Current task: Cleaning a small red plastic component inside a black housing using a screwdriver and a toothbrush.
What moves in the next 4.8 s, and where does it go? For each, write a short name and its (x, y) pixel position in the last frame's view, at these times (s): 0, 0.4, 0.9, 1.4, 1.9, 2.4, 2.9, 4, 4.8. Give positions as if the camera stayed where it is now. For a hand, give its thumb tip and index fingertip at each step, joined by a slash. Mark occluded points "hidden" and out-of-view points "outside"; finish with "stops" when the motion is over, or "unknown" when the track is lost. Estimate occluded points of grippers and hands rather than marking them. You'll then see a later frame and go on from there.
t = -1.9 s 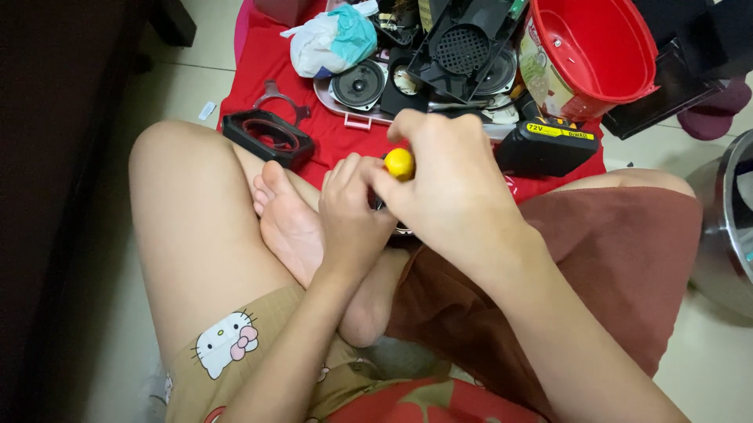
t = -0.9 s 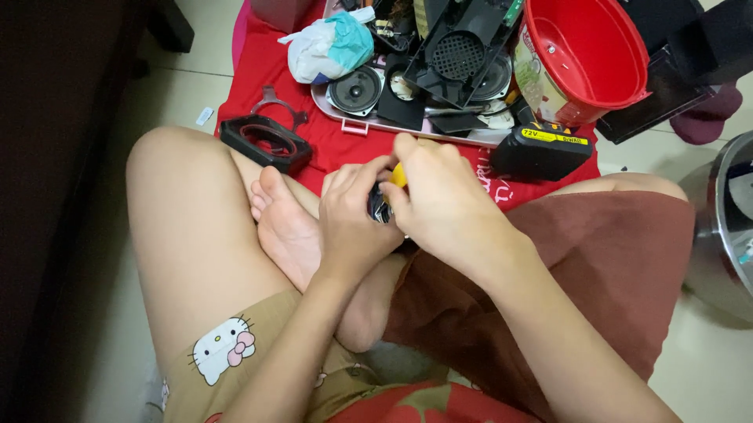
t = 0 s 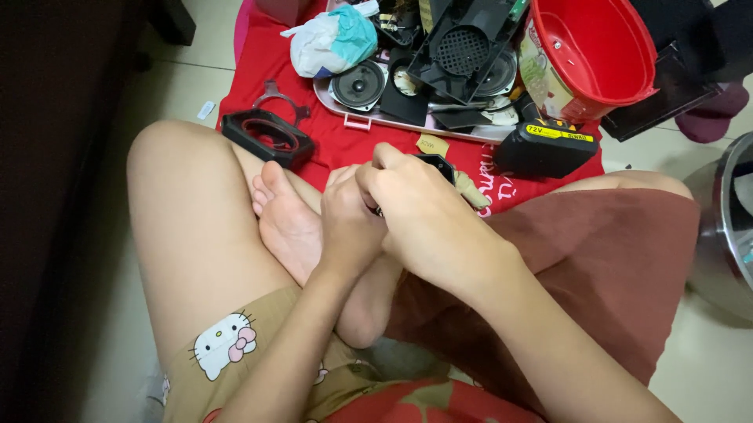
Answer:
yellow and red screwdriver: hidden hidden (416, 191) (428, 196) (440, 198) (470, 195) (539, 197) (505, 182) (492, 208)
black octagonal speaker housing: (428, 179) (431, 178) (408, 203) stops
left hand: (390, 198)/(385, 199) (383, 194)/(381, 194) (404, 193)/(403, 169) (361, 215)/(359, 201) (358, 210)/(356, 204) (360, 211)/(359, 207) (359, 213)/(355, 208) stops
right hand: (383, 227)/(370, 201) (376, 205)/(374, 202) (391, 191)/(410, 186) (395, 208)/(402, 201) (403, 202)/(410, 204) (414, 194)/(418, 200) (496, 175)/(500, 175) (477, 174)/(487, 164) (499, 208)/(506, 192)

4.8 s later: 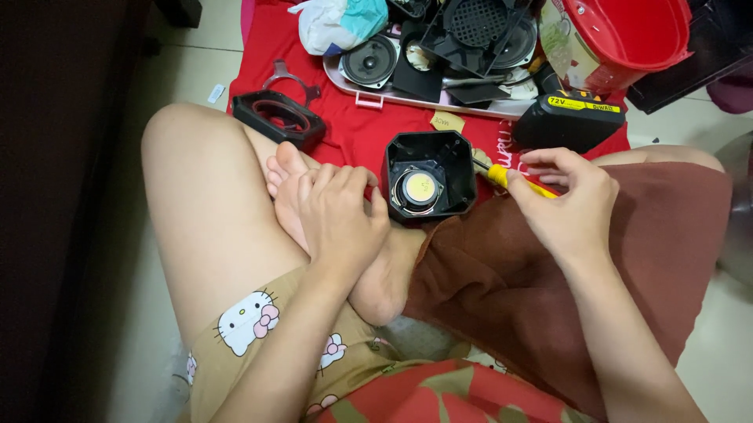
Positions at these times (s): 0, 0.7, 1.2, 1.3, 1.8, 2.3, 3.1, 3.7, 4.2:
small speaker driver with yellow label: (418, 188) (410, 187) (409, 182) (412, 182) (430, 168) (426, 196) (341, 141) (356, 150) (356, 150)
left hand: (375, 193)/(371, 189) (372, 190)/(371, 186) (373, 188)/(371, 183) (373, 189)/(371, 183) (387, 174)/(374, 190) (389, 179)/(377, 198) (362, 159)/(356, 190) (347, 157)/(351, 181) (404, 182)/(397, 170)
right hand: (518, 179)/(525, 162) (431, 196)/(414, 174) (426, 194)/(421, 170) (430, 197)/(423, 171) (430, 198)/(428, 132) (423, 222)/(426, 177) (346, 146)/(358, 117) (375, 155)/(361, 164) (405, 175)/(380, 178)

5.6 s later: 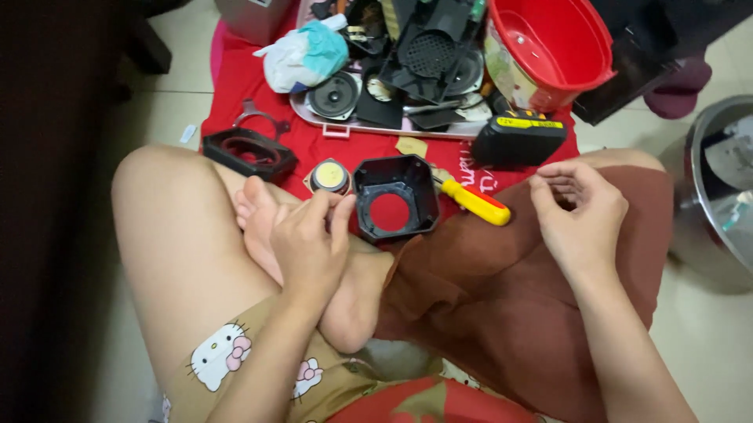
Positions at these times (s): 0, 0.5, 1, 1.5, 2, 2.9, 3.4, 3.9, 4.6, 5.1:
teal and white toothbrush: hidden hidden (717, 222) outside outside outside (573, 169) (411, 176) (422, 170) (419, 185)
left hand: (350, 200)/(341, 210) (404, 198)/(394, 229) (676, 258)/(681, 228) (667, 250)/(673, 226) (672, 248)/(680, 226) (676, 254)/(689, 232) (404, 218)/(387, 173) (395, 251)/(340, 166) (382, 235)/(343, 183) (383, 235)/(345, 190)
right hand: (539, 183)/(540, 179) (739, 221)/(738, 223) (700, 224)/(716, 234) outside outside outside (605, 195)/(597, 188) (425, 174)/(429, 167) (442, 160)/(451, 151) (435, 162)/(434, 165)

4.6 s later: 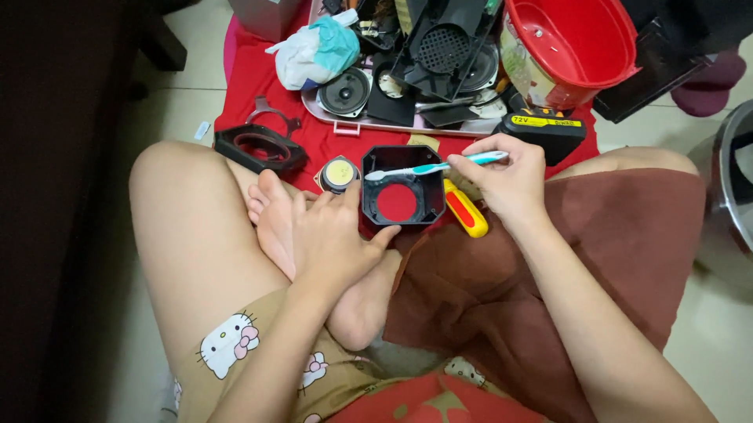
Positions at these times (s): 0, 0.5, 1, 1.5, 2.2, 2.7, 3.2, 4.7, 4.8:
teal and white toothbrush: (435, 167) (432, 183) (432, 182) (433, 178) (424, 174) (430, 178) (424, 185) (430, 181) (429, 168)
left hand: (393, 233)/(355, 180) (394, 233)/(357, 187) (396, 233)/(359, 189) (395, 233)/(358, 191) (394, 232)/(358, 190) (393, 233)/(358, 193) (395, 233)/(357, 191) (395, 233)/(358, 195) (396, 233)/(360, 197)
right hand: (456, 157)/(465, 148) (449, 158)/(448, 162) (441, 171)/(439, 164) (454, 158)/(439, 163) (443, 166)/(433, 162) (452, 157)/(440, 160) (439, 174)/(433, 151) (452, 158)/(438, 168) (452, 153)/(438, 157)

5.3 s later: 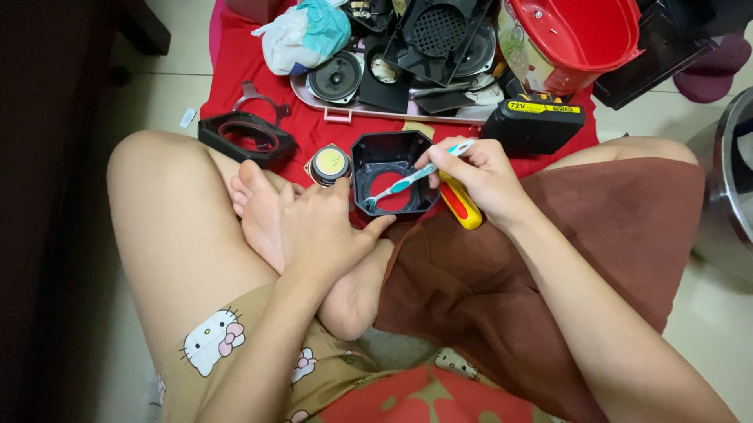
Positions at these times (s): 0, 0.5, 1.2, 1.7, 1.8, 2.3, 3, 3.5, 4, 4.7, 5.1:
teal and white toothbrush: (419, 174) (422, 165) (416, 174) (426, 177) (425, 178) (433, 173) (429, 172) (419, 174) (430, 157) (433, 184) (448, 165)
left hand: (387, 224)/(348, 189) (388, 224)/(349, 192) (387, 224)/(349, 188) (387, 222)/(350, 188) (388, 222)/(349, 188) (389, 223)/(348, 194) (387, 223)/(348, 192) (387, 224)/(347, 197) (380, 221)/(346, 160) (378, 220)/(358, 173) (379, 212)/(354, 172)
right hand: (434, 150)/(419, 166) (443, 141)/(424, 152) (430, 155)/(415, 167) (456, 128)/(420, 166) (452, 128)/(414, 168) (463, 117)/(434, 158) (430, 109)/(411, 154) (414, 108)/(407, 160) (418, 122)/(424, 171) (423, 176)/(421, 183) (445, 169)/(445, 162)

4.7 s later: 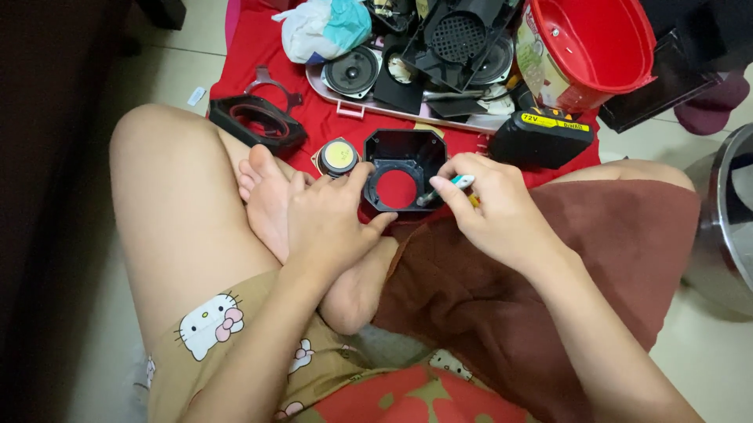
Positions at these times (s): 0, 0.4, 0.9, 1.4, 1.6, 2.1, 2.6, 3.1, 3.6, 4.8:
teal and white toothbrush: (447, 189) (467, 171) (464, 159) (443, 164) (440, 181) (458, 164) (453, 150) (436, 143) (452, 162) (419, 176)
left hand: (384, 221)/(369, 172) (386, 213)/(366, 170) (383, 220)/(368, 170) (382, 219)/(366, 169) (381, 220)/(366, 170) (382, 219)/(368, 170) (380, 217)/(366, 173) (388, 207)/(359, 195) (382, 204)/(359, 196) (381, 204)/(347, 199)
right hand: (439, 180)/(436, 187) (464, 175)/(464, 169) (465, 156)/(459, 155) (439, 165)/(435, 167) (438, 176)/(432, 183) (458, 170)/(448, 162) (452, 155)/(443, 146) (441, 147)/(428, 139) (454, 167)/(455, 154) (428, 169)/(429, 157)

